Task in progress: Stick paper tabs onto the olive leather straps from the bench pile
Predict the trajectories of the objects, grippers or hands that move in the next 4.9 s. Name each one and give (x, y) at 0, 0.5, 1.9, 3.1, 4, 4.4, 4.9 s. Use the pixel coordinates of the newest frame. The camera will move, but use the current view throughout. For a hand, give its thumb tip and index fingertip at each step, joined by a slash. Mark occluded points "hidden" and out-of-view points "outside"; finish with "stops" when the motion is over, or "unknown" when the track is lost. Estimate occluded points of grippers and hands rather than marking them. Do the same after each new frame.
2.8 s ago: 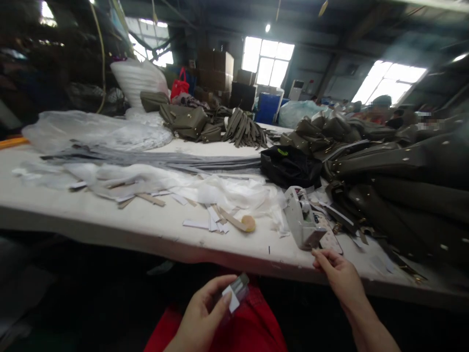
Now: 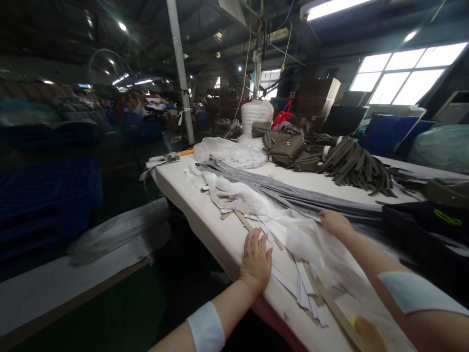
grey-olive strap in clear sleeve: hidden (327, 205) outside outside (235, 351) outside outside
right hand: (320, 218)/(318, 220) (332, 209)/(331, 209) outside outside outside outside outside

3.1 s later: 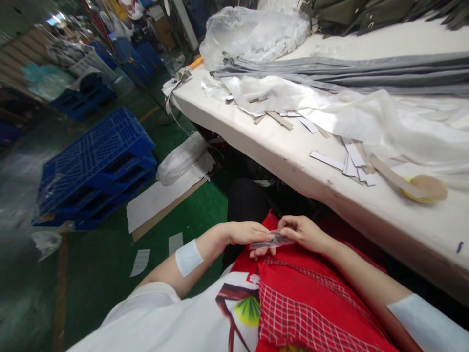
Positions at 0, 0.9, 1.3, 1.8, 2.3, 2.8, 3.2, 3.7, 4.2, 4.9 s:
grey-olive strap in clear sleeve: (274, 241) (281, 198) (314, 194) (285, 196) (294, 192) (293, 195) (293, 203) (302, 188) (271, 182) (280, 201)
left hand: (278, 238)/(277, 259) (265, 181)/(275, 183) (304, 201)/(305, 209) (273, 168)/(293, 174) (279, 185)/(283, 214) (295, 198)/(293, 192) (287, 178)/(306, 213) (288, 192)/(283, 210) (260, 161)/(283, 164) (273, 168)/(287, 207)
right hand: (276, 230)/(281, 236) (284, 224)/(282, 232) (332, 182)/(319, 218) (275, 235)/(272, 246) (320, 192)/(315, 170) (316, 218)/(304, 238) (292, 207)/(281, 201) (320, 197)/(316, 187) (272, 228)/(271, 240) (298, 198)/(293, 215)

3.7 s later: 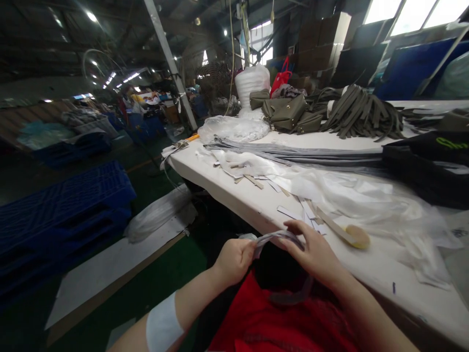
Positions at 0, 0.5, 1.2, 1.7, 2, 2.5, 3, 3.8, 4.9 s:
grey-olive strap in clear sleeve: (270, 238) (245, 234) (254, 251) (282, 278) (283, 268) (303, 319) (290, 319) (283, 319) (281, 317)
left hand: (259, 242)/(258, 261) (234, 217)/(252, 219) (247, 221)/(258, 256) (272, 246)/(275, 239) (281, 252)/(286, 249) (305, 291)/(308, 277) (289, 292)/(300, 300) (286, 293)/(294, 304) (284, 291)/(293, 305)
right hand: (282, 245)/(280, 236) (246, 279)/(247, 297) (268, 247)/(267, 266) (282, 276)/(284, 280) (281, 273)/(280, 269) (300, 314)/(303, 316) (290, 321)/(287, 320) (300, 305)/(290, 302) (323, 235)/(319, 235)

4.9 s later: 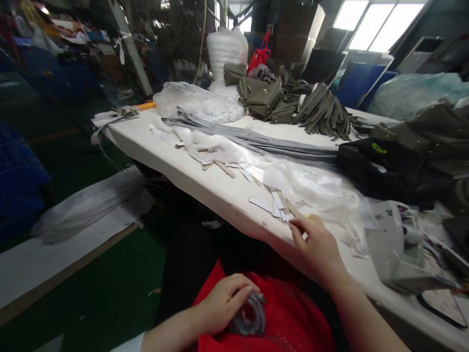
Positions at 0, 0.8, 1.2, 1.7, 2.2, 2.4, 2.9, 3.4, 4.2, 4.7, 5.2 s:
right hand: (291, 227)/(287, 227) (304, 221)/(300, 221) (326, 229)/(325, 230) (298, 223)/(294, 226) (280, 198)/(279, 200) (277, 198)/(279, 200) (279, 196)/(279, 200) (280, 209)/(280, 213) (274, 217)/(273, 216) (274, 216)/(274, 218) (283, 205)/(283, 207)

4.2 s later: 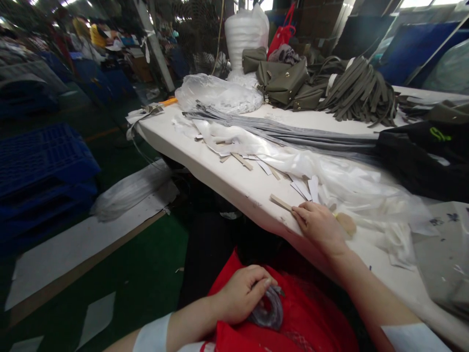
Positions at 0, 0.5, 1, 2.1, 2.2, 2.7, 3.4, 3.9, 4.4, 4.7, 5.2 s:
grey-olive strap in clear sleeve: (267, 307) (266, 306) (266, 310) (265, 309) (266, 308) (262, 304) (268, 322) (277, 322) (276, 314) (277, 314) (266, 306)
white and tan paper tab: hidden hidden hidden (291, 332) (288, 329) (272, 301) (266, 277) (278, 274) (280, 282) (281, 287) (270, 289)
left hand: (271, 280)/(276, 289) (270, 279)/(276, 289) (270, 282)/(276, 291) (270, 278)/(277, 287) (270, 278)/(277, 287) (265, 275)/(270, 287) (275, 296)/(270, 311) (279, 304)/(286, 304) (281, 292)/(281, 294) (284, 298)/(275, 277) (278, 302)/(279, 291)
right hand: (294, 212)/(292, 212) (293, 211)/(293, 214) (304, 200)/(305, 202) (296, 333)/outside (289, 331)/(303, 350) (275, 304)/(276, 311) (273, 283)/(273, 291) (276, 281)/(277, 292) (280, 287)/(281, 298) (279, 292)/(283, 299) (284, 307)/(267, 290)

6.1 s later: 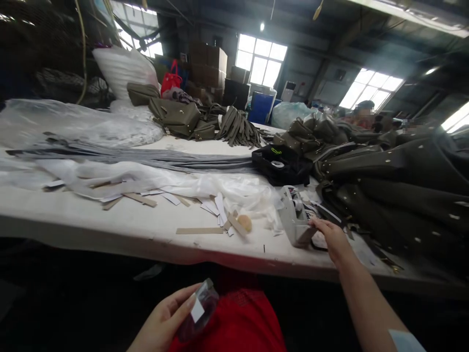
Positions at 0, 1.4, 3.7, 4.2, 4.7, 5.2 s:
grey-olive strap in clear sleeve: (199, 309) (196, 293) hidden hidden hidden hidden
grey-olive strap in clear sleeve: hidden hidden (221, 166) (100, 214) outside (128, 344)
white and tan paper tab: (197, 310) (190, 294) hidden hidden hidden hidden
left hand: (202, 293)/(206, 283) (197, 291)/(203, 274) unknown
right hand: (315, 217)/(311, 223) (195, 306)/(204, 317) (224, 165)/(225, 167) (155, 210)/(158, 212) (152, 235)/(183, 232) (134, 286)/(130, 283)

